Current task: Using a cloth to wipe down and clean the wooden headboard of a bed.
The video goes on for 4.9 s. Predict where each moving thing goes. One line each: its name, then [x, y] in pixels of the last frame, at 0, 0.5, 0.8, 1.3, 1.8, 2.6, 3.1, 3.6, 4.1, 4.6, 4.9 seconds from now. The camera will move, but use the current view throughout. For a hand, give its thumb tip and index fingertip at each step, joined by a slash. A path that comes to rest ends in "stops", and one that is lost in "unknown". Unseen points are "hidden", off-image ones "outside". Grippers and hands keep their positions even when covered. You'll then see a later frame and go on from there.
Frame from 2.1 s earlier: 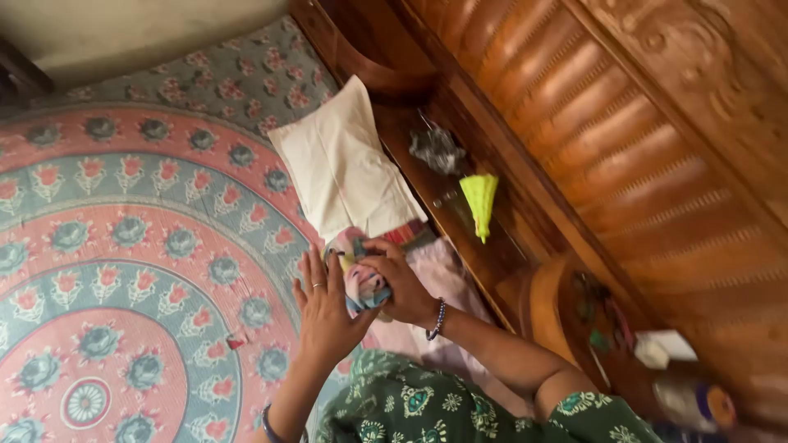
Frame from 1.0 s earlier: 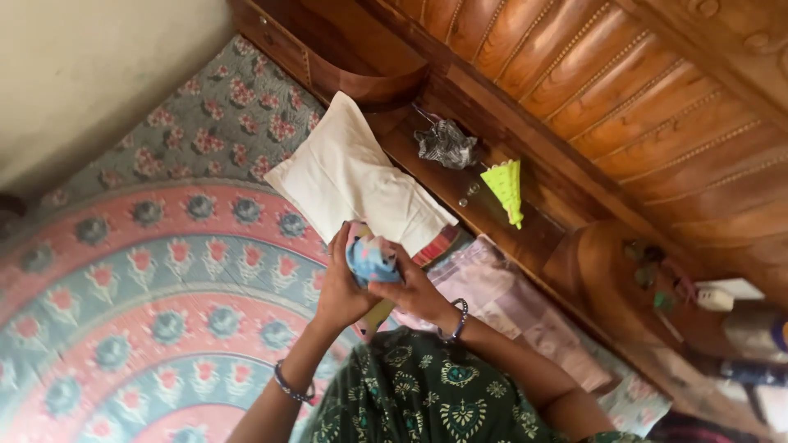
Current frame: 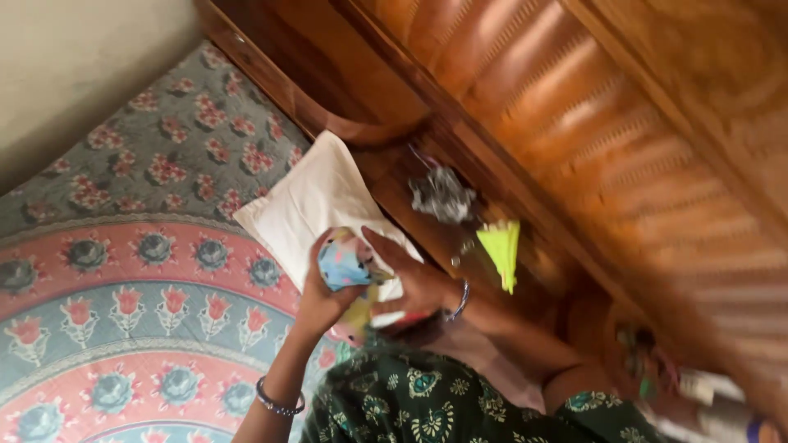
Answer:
pink, blue and yellow cloth with hearts: [347, 267] [366, 240] [334, 209] [275, 183] [315, 134] [257, 45] [205, 9] outside outside [340, 58] [402, 124]
left hand: [361, 286]/[326, 234] [358, 261]/[332, 221] [305, 236]/[279, 193] [174, 214]/[146, 171] [216, 141]/[191, 106] [177, 70]/[167, 31] [148, 51]/[140, 10] [175, 47]/[162, 15] [200, 73]/[193, 46] [236, 110]/[230, 83] [234, 146]/[227, 116]
right hand: [374, 310]/[366, 236] [369, 255]/[370, 204] [345, 223]/[342, 174] [294, 193]/[279, 148] [335, 148]/[321, 106] [271, 72]/[272, 35] [222, 33]/outside [206, 28]/outside outside [332, 71]/[336, 47] [401, 129]/[406, 106]

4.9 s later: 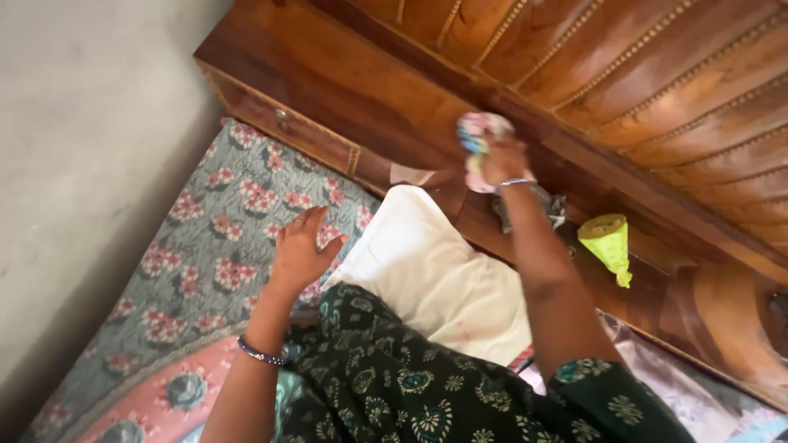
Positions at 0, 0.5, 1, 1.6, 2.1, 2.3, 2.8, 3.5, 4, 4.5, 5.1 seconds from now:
pink, blue and yellow cloth with hearts: [484, 144] [393, 148] [513, 174] [288, 90] [336, 64] [385, 93] [482, 164] outside outside outside outside
left hand: [343, 240]/[322, 207] [348, 259]/[330, 226] [341, 251]/[321, 222] [286, 208]/[270, 182] [277, 201]/[264, 178] [304, 202]/[290, 178] [353, 207]/[337, 173] outside outside outside outside
right hand: [483, 150]/[483, 123] [401, 170]/[382, 141] [521, 186]/[519, 162] [270, 115]/[255, 73] [320, 72]/[318, 36] [372, 100]/[371, 65] [484, 170]/[489, 137] outside outside outside outside

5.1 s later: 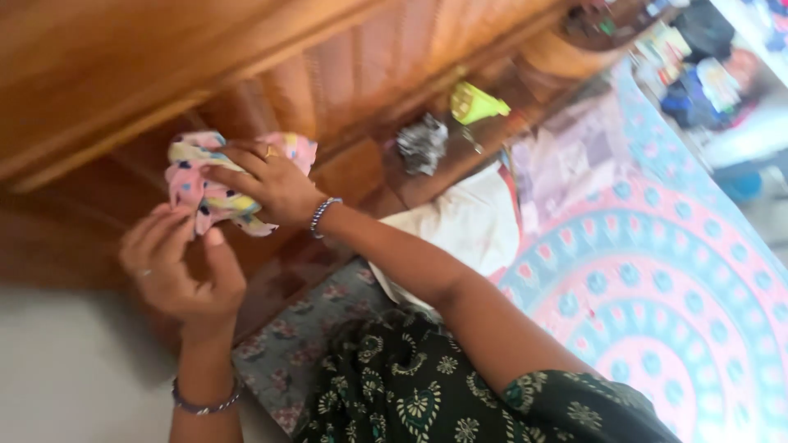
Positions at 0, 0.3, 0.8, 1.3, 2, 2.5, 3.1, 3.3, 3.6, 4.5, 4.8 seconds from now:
pink, blue and yellow cloth with hearts: [228, 180] [298, 198] [311, 204] stops
dark checked cloth: [421, 144] [421, 144] [421, 144] [430, 133] [448, 227] [408, 305] [494, 316] [522, 314] [566, 298] [607, 314] [594, 310]
left hand: [204, 228]/[190, 215] [319, 218]/[308, 200] [386, 235]/[379, 221] [387, 259]/[381, 249] [418, 242]/[401, 223] [363, 284]/[363, 275] [423, 290]/[422, 285] [455, 293]/[456, 290] [492, 292]/[487, 292] [537, 307]/[541, 289] [572, 310]/[581, 284]
right hand: [237, 220]/[201, 175] [318, 213]/[303, 181] [428, 170]/[431, 164] [441, 142]/[444, 135] [483, 212]/[463, 203] [453, 309]/[445, 297] [583, 285]/[560, 276] [607, 280]/[593, 275] [645, 284]/[631, 274] [646, 316]/[642, 316] [603, 321]/[605, 311]

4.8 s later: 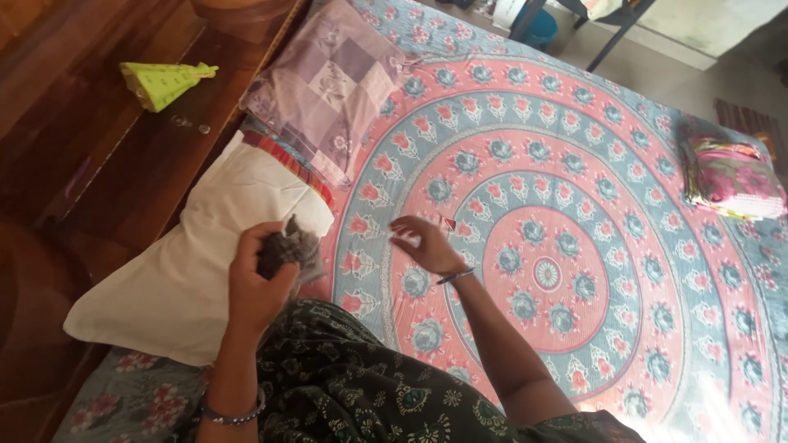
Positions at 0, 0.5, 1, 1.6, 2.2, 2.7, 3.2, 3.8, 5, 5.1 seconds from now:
dark checked cloth: [289, 252] [342, 275] [312, 252] [359, 235] [365, 251] [352, 249] [250, 254] [43, 354] [396, 217] [432, 212]
left hand: [291, 263]/[276, 227] [346, 283]/[345, 244] [264, 248]/[263, 205] [329, 263]/[310, 221] [380, 285]/[348, 230] [368, 274]/[333, 230] [273, 271]/[218, 243] [81, 350]/[1, 356] [402, 267]/[384, 228] [426, 271]/[411, 236]
right hand: [394, 240]/[392, 226] [327, 324]/[320, 262] [344, 294]/[342, 250] [374, 254]/[376, 204] [374, 250]/[364, 209] [359, 237]/[352, 209] [294, 238]/[294, 205] [82, 331]/[72, 292] [408, 249]/[404, 228] [438, 241]/[435, 227]

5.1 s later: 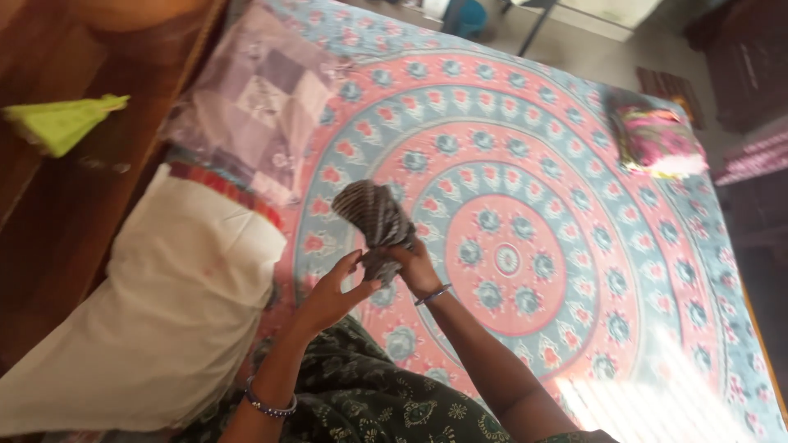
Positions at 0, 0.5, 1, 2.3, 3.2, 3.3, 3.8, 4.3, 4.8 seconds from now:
dark checked cloth: [376, 221] [418, 238] [389, 248] outside outside outside outside outside outside
left hand: [375, 286]/[357, 250] [411, 271]/[382, 237] [400, 257]/[377, 241] outside outside outside outside outside outside
right hand: [387, 250]/[381, 236] [424, 267]/[433, 239] [381, 314]/[417, 254] outside outside outside outside outside outside

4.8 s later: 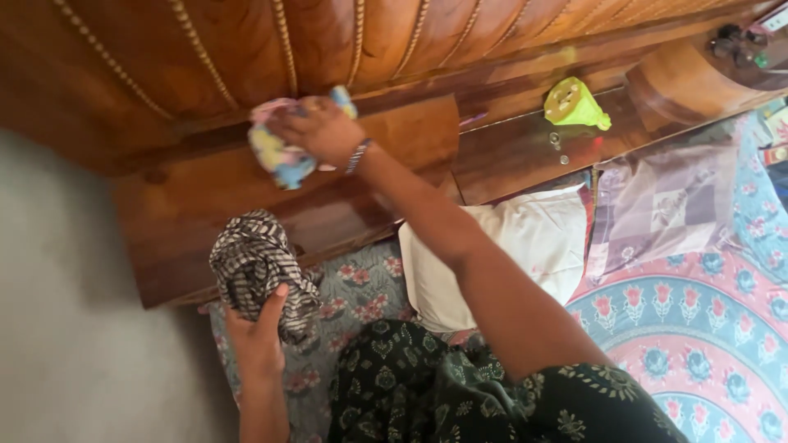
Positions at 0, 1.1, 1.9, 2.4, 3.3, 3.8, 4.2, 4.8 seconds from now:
pink, blue and yellow cloth with hearts: [295, 138] [271, 188] [463, 113] [342, 162] stops
dark checked cloth: [261, 271] [281, 255] [380, 239] [401, 236] [454, 255] [489, 275] [495, 277] [458, 218]
white pillow with red striped end: [495, 256] [495, 256] [495, 256] [495, 256] [497, 254] [496, 272] [514, 274] [514, 274]
left hand: [282, 289]/[253, 265] [306, 280]/[266, 248] [394, 261]/[366, 232] [411, 259]/[385, 228] [465, 274]/[445, 243] [503, 292]/[473, 253] [511, 289]/[477, 254] [470, 231]/[449, 209]
right hand: [290, 151]/[259, 124] [291, 260]/[261, 204] [478, 123]/[497, 99] [471, 222]/[471, 215] [540, 277]/[535, 275] [539, 334]/[548, 340] [534, 303]/[534, 295] [441, 163]/[435, 149]

